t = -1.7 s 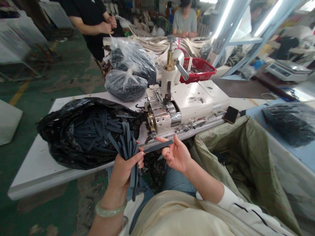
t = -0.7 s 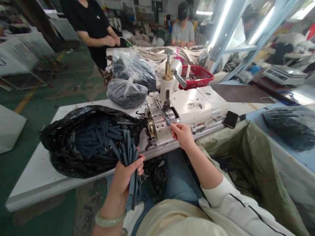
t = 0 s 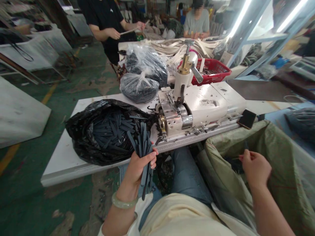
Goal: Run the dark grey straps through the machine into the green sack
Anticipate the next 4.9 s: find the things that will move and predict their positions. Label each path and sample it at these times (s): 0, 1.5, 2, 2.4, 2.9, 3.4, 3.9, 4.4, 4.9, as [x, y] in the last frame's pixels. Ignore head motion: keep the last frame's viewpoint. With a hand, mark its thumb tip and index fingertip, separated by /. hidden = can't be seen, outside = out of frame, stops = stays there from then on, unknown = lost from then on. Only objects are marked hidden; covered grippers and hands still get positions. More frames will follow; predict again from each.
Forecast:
bundle of dark grey straps: [145, 157] [142, 159] [145, 159] [152, 158] [162, 161] [145, 164] [140, 163] stops
dark grey strap: hidden [182, 121] [202, 124] [232, 137] hidden hidden hidden hidden hidden
dark grey strap: hidden hidden hidden hidden hidden [161, 129] [185, 115] [180, 125] [181, 116]
left hand: [157, 153]/[154, 144] [158, 158]/[155, 147] [160, 157]/[157, 147] [165, 159]/[162, 147] [176, 161]/[173, 151] [159, 162]/[158, 152] [154, 159]/[153, 149] stops

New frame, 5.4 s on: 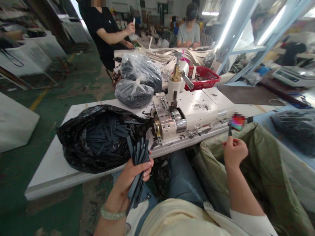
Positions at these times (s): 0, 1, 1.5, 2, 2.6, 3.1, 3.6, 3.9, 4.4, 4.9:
bundle of dark grey straps: [138, 168] [142, 173] [138, 167] [136, 166] [134, 164] [136, 164] [139, 166] [157, 171] [146, 176] [146, 171]
dark grey strap: hidden [167, 148] [161, 154] [157, 171] [174, 123] [175, 120] hidden hidden hidden hidden
dark grey strap: hidden hidden hidden hidden hidden hidden hidden hidden [166, 142] [167, 149]
left hand: [152, 163]/[151, 153] [156, 168]/[157, 157] [150, 158]/[149, 151] [148, 157]/[145, 150] [148, 155]/[143, 148] [149, 156]/[143, 148] [154, 160]/[151, 152] [171, 171]/[170, 162] [159, 171]/[161, 162] [160, 163]/[159, 157]
right hand: [228, 137]/[229, 139] [176, 133]/[173, 140] [176, 151]/[169, 153] [172, 187]/[162, 174] [173, 127]/[175, 135] [175, 119]/[177, 125] [229, 153]/[233, 156] [181, 147]/[175, 145] [173, 130]/[171, 130] [171, 137]/[169, 138]

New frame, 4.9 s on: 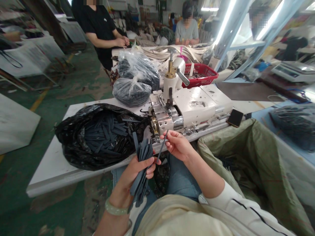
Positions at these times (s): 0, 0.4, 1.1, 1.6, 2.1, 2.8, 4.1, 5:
bundle of dark grey straps: [142, 167] [144, 164] [143, 164] [140, 162] [139, 163] [151, 173] [134, 160] [134, 162]
dark grey strap: [162, 146] [162, 146] [163, 145] [169, 116] hidden hidden hidden hidden
dark grey strap: hidden hidden hidden hidden hidden [158, 141] [167, 145] [222, 132]
left hand: [156, 159]/[155, 153] [159, 158]/[152, 150] [156, 157]/[151, 150] [154, 155]/[149, 149] [152, 157]/[148, 150] [165, 174]/[164, 165] [147, 151]/[140, 147] [147, 154]/[141, 149]
right hand: [166, 133]/[165, 134] [163, 142]/[158, 142] [164, 140]/[161, 144] [169, 114]/[171, 123] unknown

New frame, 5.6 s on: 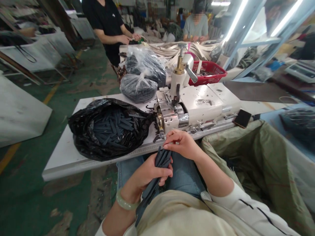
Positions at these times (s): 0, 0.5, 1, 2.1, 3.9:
bundle of dark grey straps: [157, 173] [146, 153] [141, 153] [146, 151] [156, 158]
dark grey strap: hidden [167, 135] [163, 144] [164, 157] hidden
left hand: [173, 172]/[172, 162] [157, 145]/[150, 141] [151, 142]/[142, 139] [158, 146]/[150, 140] [170, 155]/[165, 146]
right hand: [163, 147]/[163, 144] [180, 132]/[182, 137] [179, 139]/[176, 141] [161, 154]/[165, 156] unknown

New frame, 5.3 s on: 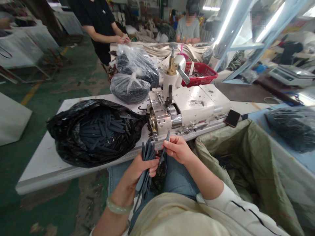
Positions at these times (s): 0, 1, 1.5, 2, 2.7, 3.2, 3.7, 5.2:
bundle of dark grey straps: [146, 165] [142, 163] [141, 162] [153, 168] [137, 167] [145, 166] [145, 166] [139, 162]
dark grey strap: [165, 146] [171, 119] [178, 111] hidden hidden hidden hidden hidden
dark grey strap: hidden hidden hidden hidden [166, 146] [164, 146] [164, 145] [223, 134]
left hand: [161, 161]/[157, 153] [157, 155]/[151, 148] [156, 155]/[149, 147] [169, 169]/[166, 158] [153, 160]/[149, 153] [160, 158]/[154, 151] [161, 158]/[158, 151] [154, 157]/[148, 150]
right hand: [165, 143]/[164, 149] [170, 120]/[171, 128] [182, 113]/[182, 120] [210, 149]/[207, 147] [175, 130]/[171, 136] [167, 142]/[160, 140] [163, 140]/[165, 147] [221, 134]/[220, 140]

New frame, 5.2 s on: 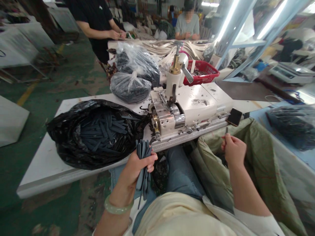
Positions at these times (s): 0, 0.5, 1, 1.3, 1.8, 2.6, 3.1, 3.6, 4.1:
bundle of dark grey straps: [144, 164] [154, 177] [140, 174] [149, 170] [152, 167] [141, 167] [145, 168] [152, 181] [142, 165]
dark grey strap: hidden hidden [169, 148] [166, 150] [170, 142] [173, 115] hidden hidden hidden
left hand: [159, 158]/[152, 151] [173, 172]/[167, 163] [157, 164]/[156, 156] [165, 160]/[159, 155] [166, 159]/[164, 154] [154, 156]/[152, 151] [160, 159]/[159, 152] [171, 174]/[167, 166] [153, 151]/[150, 148]
right hand: [225, 134]/[223, 139] [162, 150]/[164, 156] [177, 132]/[179, 138] [174, 136]/[176, 142] [170, 140]/[164, 146] [174, 113]/[175, 119] [226, 150]/[230, 151] [160, 160]/[160, 158] [180, 140]/[182, 143]

